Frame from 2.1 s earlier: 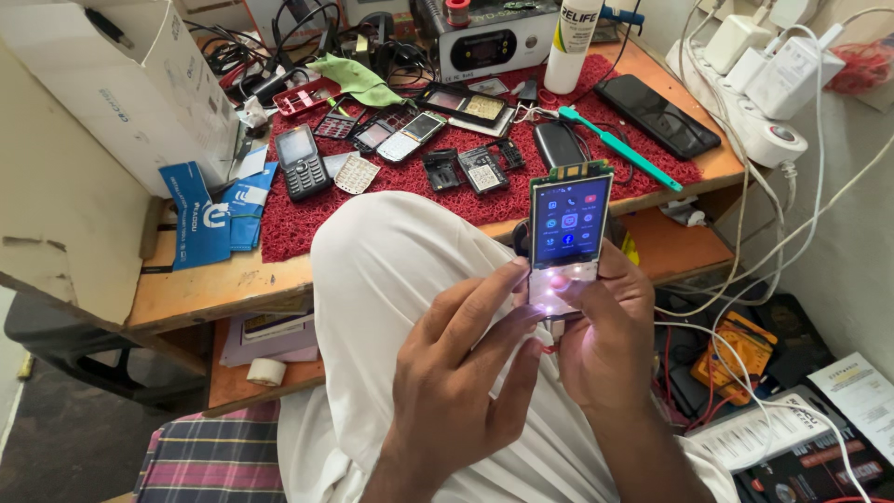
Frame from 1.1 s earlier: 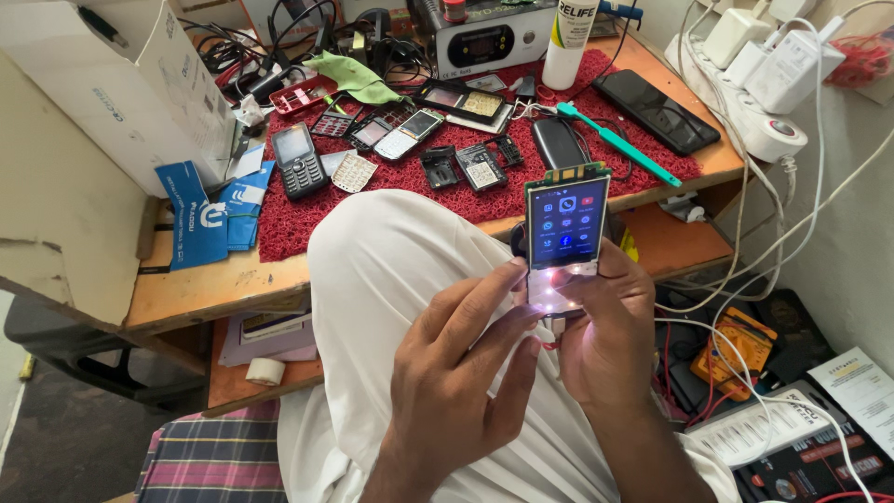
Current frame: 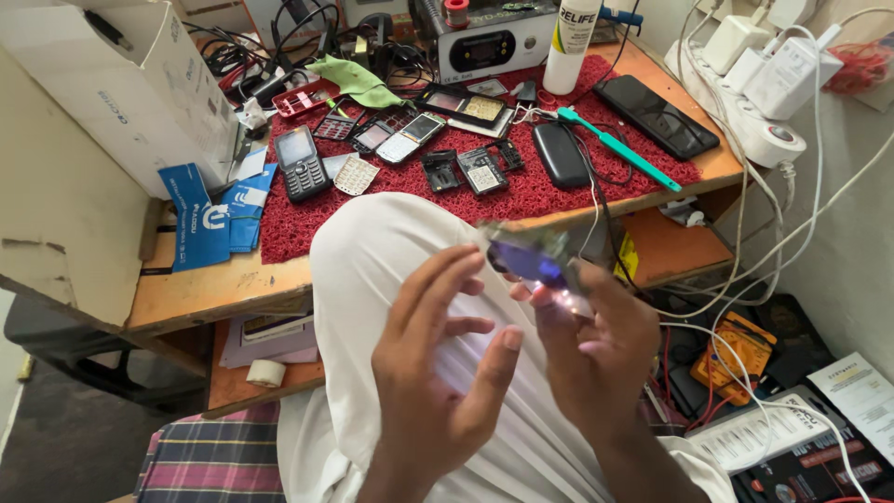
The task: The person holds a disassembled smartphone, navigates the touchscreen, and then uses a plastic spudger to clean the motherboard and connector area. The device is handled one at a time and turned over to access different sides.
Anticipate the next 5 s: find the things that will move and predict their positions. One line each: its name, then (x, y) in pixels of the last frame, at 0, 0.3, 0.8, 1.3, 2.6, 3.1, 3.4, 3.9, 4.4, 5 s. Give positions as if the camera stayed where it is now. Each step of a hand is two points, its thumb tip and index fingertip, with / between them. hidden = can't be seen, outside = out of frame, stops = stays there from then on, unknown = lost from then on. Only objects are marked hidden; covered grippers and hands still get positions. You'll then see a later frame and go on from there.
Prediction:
disassembled phone circuit board with screen: (536, 268) (477, 304) (467, 323) (443, 333) (439, 357) (439, 366) (437, 367) stops
white USB charging cable: hidden hidden hidden (560, 324) (568, 363) (569, 373) (569, 376) (567, 374) (570, 373) (558, 425)
left hand: (510, 332)/(476, 262) (517, 356)/(463, 258) (497, 364)/(445, 263) (436, 375)/(412, 265) (423, 401)/(419, 284) (414, 414)/(414, 292) (411, 417)/(414, 294) (416, 416)/(417, 294) (424, 424)/(417, 302) (423, 423)/(421, 299)
right hand: (544, 292)/(539, 261) (507, 322)/(509, 274) (486, 331)/(498, 278) (595, 375)/(601, 293) (548, 401)/(562, 368) (546, 408)/(555, 378) (549, 416)/(554, 385) (543, 408)/(552, 378) (546, 410)/(554, 380) (542, 403)/(555, 373)

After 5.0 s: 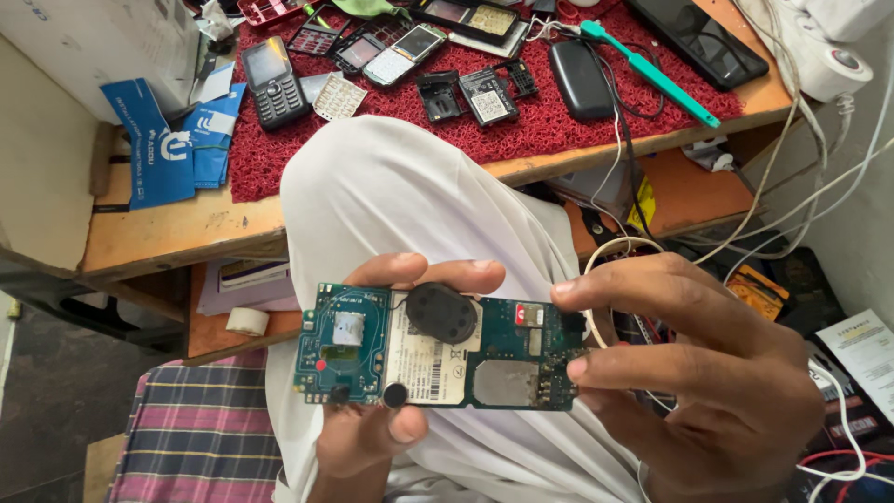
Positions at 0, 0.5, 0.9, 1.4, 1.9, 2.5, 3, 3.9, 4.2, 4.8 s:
disassembled phone circuit board with screen: (439, 348) (439, 339) (468, 353) (480, 366) (473, 366) (479, 361) (470, 363) (477, 363) (486, 360) (454, 371)
white USB charging cable: (584, 414) (568, 464) outside hidden hidden hidden hidden hidden hidden (537, 502)
left hand: (417, 412)/(414, 253) (349, 315)/(422, 210) (355, 318)/(454, 227) (370, 357)/(453, 239) (391, 360)/(465, 236) (402, 358)/(466, 234) (395, 356)/(462, 240) (403, 361)/(462, 243) (404, 364)/(465, 238) (377, 376)/(457, 234)
right hand: (564, 385)/(585, 352) (618, 487)/(608, 418) (589, 471)/(575, 404) (623, 496)/(604, 449) outside/(547, 477) (572, 490)/(554, 457) outside/(529, 488) outside/(552, 472) (570, 479)/(570, 460) (677, 484)/(673, 446)

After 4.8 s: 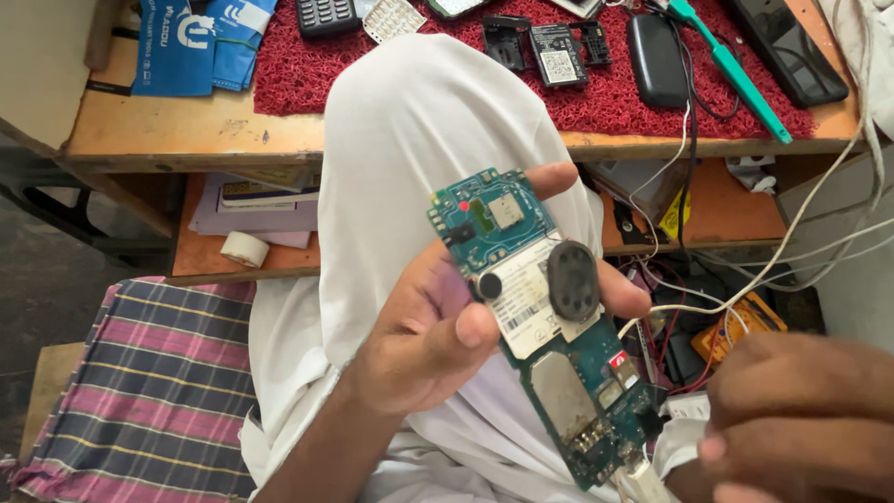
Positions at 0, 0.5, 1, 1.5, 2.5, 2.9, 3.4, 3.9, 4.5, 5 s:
disassembled phone circuit board with screen: (546, 327) (524, 347) (509, 381) (542, 398) (557, 374) (549, 356) (548, 355) (548, 357) (555, 358) (530, 339)
white USB charging cable: (643, 485) (646, 474) (647, 469) (684, 468) (761, 465) (740, 464) (731, 466) (727, 464) hidden hidden
left hand: (479, 316)/(556, 179) (481, 393)/(545, 188) (459, 442)/(531, 215) (468, 437)/(502, 275) (502, 413)/(536, 253) (515, 378)/(535, 235) (519, 374)/(543, 234) (522, 375)/(544, 235) (529, 372)/(558, 238) (450, 335)/(525, 221)
right hand: (715, 481)/(726, 444) (675, 489)/(677, 464) (670, 492)/(667, 458) outside/(717, 483) outside/(749, 468) (703, 477)/(731, 394) (701, 474)/(767, 382) (700, 481)/(744, 375) (698, 475)/(747, 399) (670, 440)/(687, 379)

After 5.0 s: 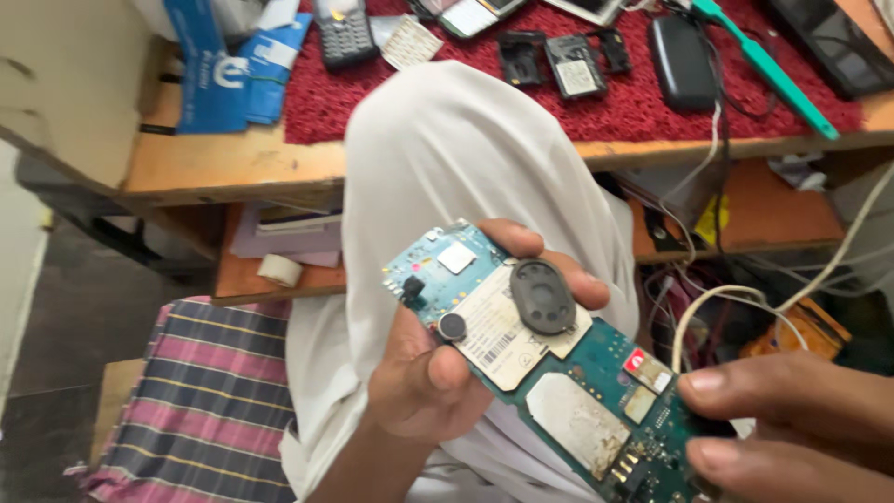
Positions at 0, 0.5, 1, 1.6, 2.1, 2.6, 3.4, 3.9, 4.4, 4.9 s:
disassembled phone circuit board with screen: (539, 356) (523, 365) (539, 370) (518, 374) (518, 372) (517, 370) (523, 345) (514, 316) (517, 315) (543, 363)
white USB charging cable: hidden hidden hidden hidden hidden hidden (695, 485) (732, 406) (729, 393) (735, 397)
left hand: (446, 357)/(526, 241) (396, 365)/(504, 262) (420, 374)/(514, 264) (429, 379)/(526, 258) (428, 375)/(529, 248) (427, 372)/(525, 242) (405, 327)/(497, 243) (395, 303)/(481, 226) (409, 313)/(485, 222) (498, 428)/(498, 269)
right hand: (699, 461)/(712, 397) (705, 457)/(687, 413) (668, 442)/(671, 397) (620, 486)/(646, 456) (633, 479)/(663, 456) (646, 463)/(668, 464) (738, 405)/(715, 387) (780, 407)/(749, 382) (759, 439)/(783, 408) (712, 407)/(775, 390)

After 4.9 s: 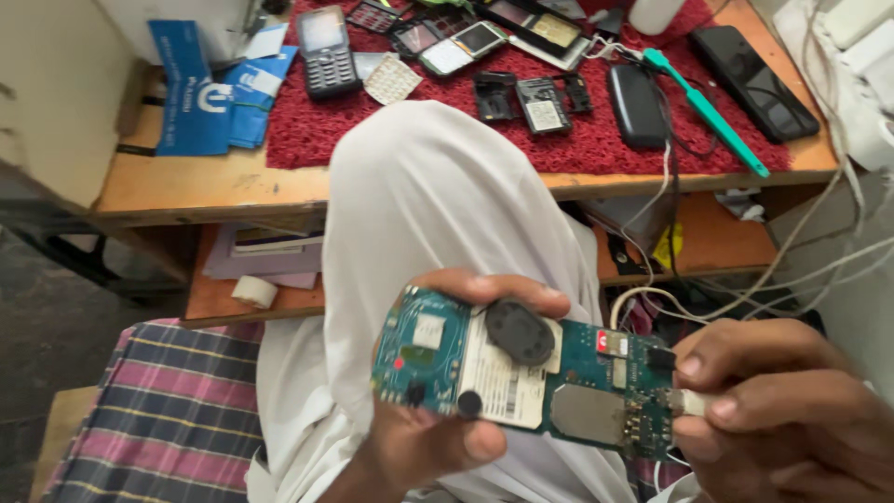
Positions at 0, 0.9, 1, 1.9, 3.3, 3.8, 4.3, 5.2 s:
disassembled phone circuit board with screen: (524, 374) (528, 397) (528, 397) (537, 407) (539, 432) (545, 393) (511, 379) (514, 368)
teal toothbrush: (707, 112) (707, 112) (707, 112) (707, 112) (707, 112) (707, 112) (660, 120) (774, 396)
white USB charging cable: (694, 404) (709, 422) (710, 422) hidden hidden hidden (673, 393) (698, 378)
left hand: (486, 433)/(483, 286) (513, 449)/(486, 311) (511, 447)/(487, 313) (508, 449)/(497, 318) (487, 412)/(507, 342) (458, 381)/(504, 327) (467, 395)/(476, 318) (496, 436)/(488, 295)
right hand: (675, 414)/(728, 397) (686, 444)/(743, 428) (686, 439)/(744, 420) (676, 457)/(682, 406) (706, 499)/(724, 459) (750, 415)/(752, 348) (671, 154)/(683, 124) (826, 376)/(817, 365)

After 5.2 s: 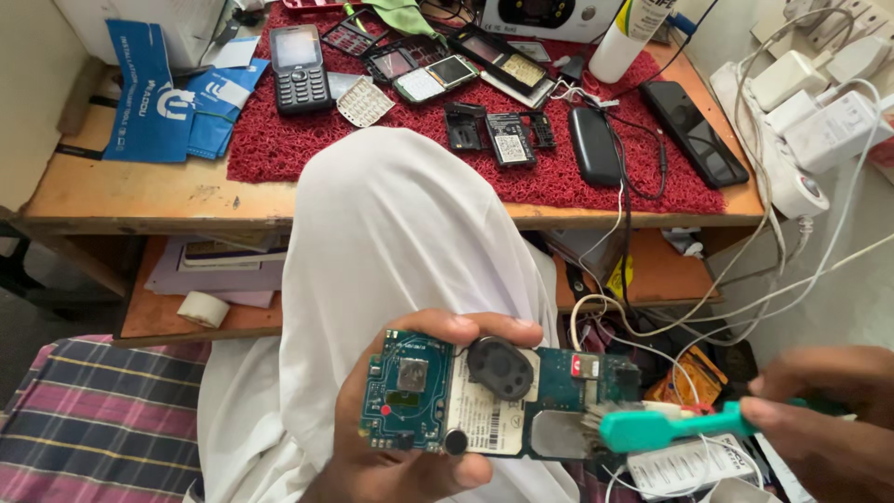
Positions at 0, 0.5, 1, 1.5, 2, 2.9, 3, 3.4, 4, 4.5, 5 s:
disassembled phone circuit board with screen: (496, 398) (510, 403) (507, 406) (506, 406) (506, 407) (504, 402) (504, 401) (507, 410) (509, 424) stops
teal toothbrush: (719, 423) (768, 449) (744, 462) (750, 421) (755, 357) (735, 421) (745, 408) (747, 401) (717, 417) (724, 414) (698, 439)
white USB charging cable: (666, 409) (673, 424) (664, 421) (668, 431) (673, 443) (668, 442) (667, 442) (665, 441) hidden hidden hidden
left hand: (479, 467)/(469, 324) (494, 476)/(482, 338) (493, 472)/(482, 337) (487, 477)/(484, 336) (485, 470)/(481, 330) (484, 470)/(482, 330) (480, 468)/(482, 330) (486, 473)/(488, 334) (462, 472)/(508, 331) (472, 472)/(518, 330) (464, 480)/(516, 339)
right hand: (761, 404)/(753, 394) (780, 416)/(782, 409) (790, 417)/(799, 412) (800, 408)/(812, 404) (806, 403)/(821, 401) (784, 445)/(795, 421) (786, 426)/(799, 405) (803, 410)/(818, 392) (749, 387)/(764, 381) (727, 400)/(732, 396) (726, 404)/(737, 397)

